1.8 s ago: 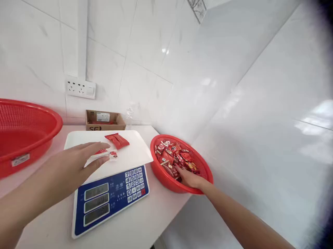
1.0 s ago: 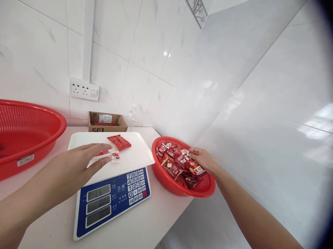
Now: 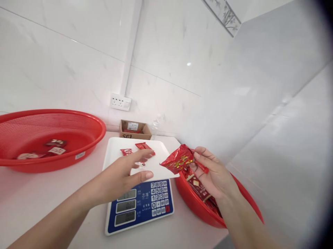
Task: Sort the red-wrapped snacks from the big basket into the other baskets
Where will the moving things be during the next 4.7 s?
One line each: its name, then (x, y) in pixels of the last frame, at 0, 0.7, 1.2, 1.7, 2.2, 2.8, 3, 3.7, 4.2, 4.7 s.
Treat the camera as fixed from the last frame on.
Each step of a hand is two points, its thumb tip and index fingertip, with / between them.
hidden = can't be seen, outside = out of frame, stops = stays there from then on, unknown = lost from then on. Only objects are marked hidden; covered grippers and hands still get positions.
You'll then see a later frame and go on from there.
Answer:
large red snack packet with gold characters: (178, 160) (147, 160) (150, 168) (144, 170) (142, 170) (150, 160) (152, 158) (154, 162) (155, 162) (155, 159)
left hand: (153, 170)/(155, 153) (147, 150)/(149, 150) (143, 148)/(142, 162) (138, 143)/(138, 157) (136, 141)/(133, 156) (144, 149)/(146, 154) (145, 152)/(145, 155) (139, 145)/(132, 161) (153, 162)/(157, 163) (151, 158)/(159, 156)
right hand: (193, 153)/(196, 151) (150, 148)/(145, 153) (157, 150)/(157, 165) (158, 155)/(162, 171) (161, 156)/(155, 171) (163, 147)/(161, 161) (168, 146)/(164, 158) (167, 144)/(168, 161) (170, 142)/(167, 159) (170, 144)/(163, 156)

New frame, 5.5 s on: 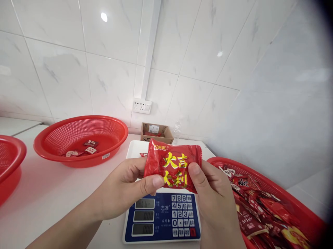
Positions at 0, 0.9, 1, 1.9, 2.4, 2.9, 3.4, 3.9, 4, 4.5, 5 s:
large red snack packet with gold characters: (173, 167) (176, 172) (179, 176) (185, 172) (182, 176) (176, 163) (179, 158) (165, 155) (164, 161) (170, 170) (170, 180)
left hand: (165, 177)/(164, 190) (165, 182)/(179, 183) (160, 176)/(177, 182) (169, 185)/(184, 191) (175, 194)/(184, 214) (170, 186)/(181, 191) (161, 169)/(159, 150) (161, 163)/(166, 149) (156, 158)/(165, 150) (151, 155)/(171, 155) (153, 161)/(157, 153)
right hand: (187, 163)/(173, 165) (193, 164)/(181, 180) (196, 168)/(184, 182) (205, 171)/(184, 177) (205, 173)/(177, 174) (175, 183)/(168, 193) (173, 176)/(170, 184) (154, 188)/(155, 191) (178, 168)/(176, 181) (191, 158)/(191, 181) (190, 159)/(186, 173)

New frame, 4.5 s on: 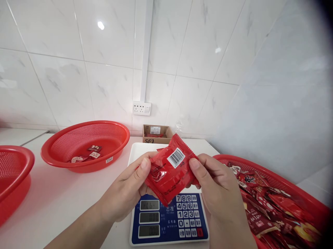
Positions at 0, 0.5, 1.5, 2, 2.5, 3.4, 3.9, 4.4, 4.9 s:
large red snack packet with gold characters: (170, 170) (170, 180) (170, 186) (171, 186) (169, 188) (173, 185) (177, 176) (173, 170) (172, 171)
left hand: (150, 157)/(170, 156) (152, 163)/(156, 155) (143, 164)/(142, 147) (144, 165)/(142, 148) (142, 171)/(141, 155) (145, 171)/(151, 167) (163, 187)/(169, 158) (162, 179)/(161, 145) (160, 177)/(163, 175)
right hand: (190, 157)/(191, 180) (189, 159)/(187, 172) (191, 162)/(194, 178) (191, 161)/(194, 179) (191, 162)/(199, 183) (193, 160)/(196, 179) (196, 155)/(200, 175) (181, 180)/(179, 158) (181, 177)/(178, 167)

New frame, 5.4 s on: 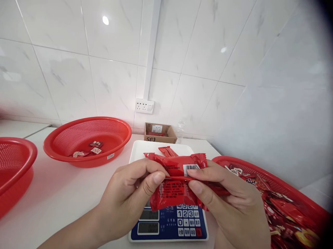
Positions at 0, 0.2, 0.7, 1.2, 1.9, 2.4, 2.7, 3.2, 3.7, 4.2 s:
left hand: (161, 173)/(166, 185) (162, 173)/(167, 184) (159, 171)/(170, 181) (162, 170)/(173, 179) (172, 190)/(170, 183) (173, 190)/(171, 180) (172, 189)/(171, 178) (175, 196)/(173, 180) (175, 203)/(171, 181) (176, 201)/(172, 180)

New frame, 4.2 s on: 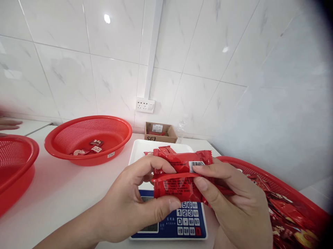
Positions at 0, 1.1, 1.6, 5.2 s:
large red snack packet with gold characters: (181, 176) (188, 159) (194, 162) (211, 178)
plain red snack packet: (166, 149) (166, 149) (166, 149) (179, 160)
left hand: (178, 200)/(173, 180) (167, 168)/(166, 149) (162, 167)/(160, 155) (175, 152)/(167, 153)
right hand: (195, 176)/(193, 173) (197, 159)/(194, 156) (199, 152)/(196, 149) (241, 151)/(222, 143)

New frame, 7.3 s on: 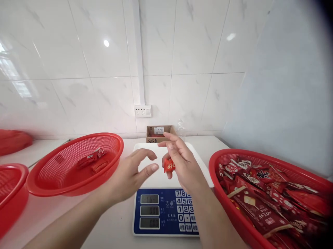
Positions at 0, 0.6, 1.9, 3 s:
small orange-red candy packet: (169, 165) (165, 151) (151, 152) (175, 193)
left hand: (158, 163)/(157, 160) (158, 147)/(157, 153) (150, 147)/(151, 160) (173, 185)/(167, 204)
right hand: (169, 142)/(163, 133) (169, 142)/(168, 156) (155, 166)/(156, 178) (168, 189)/(174, 215)

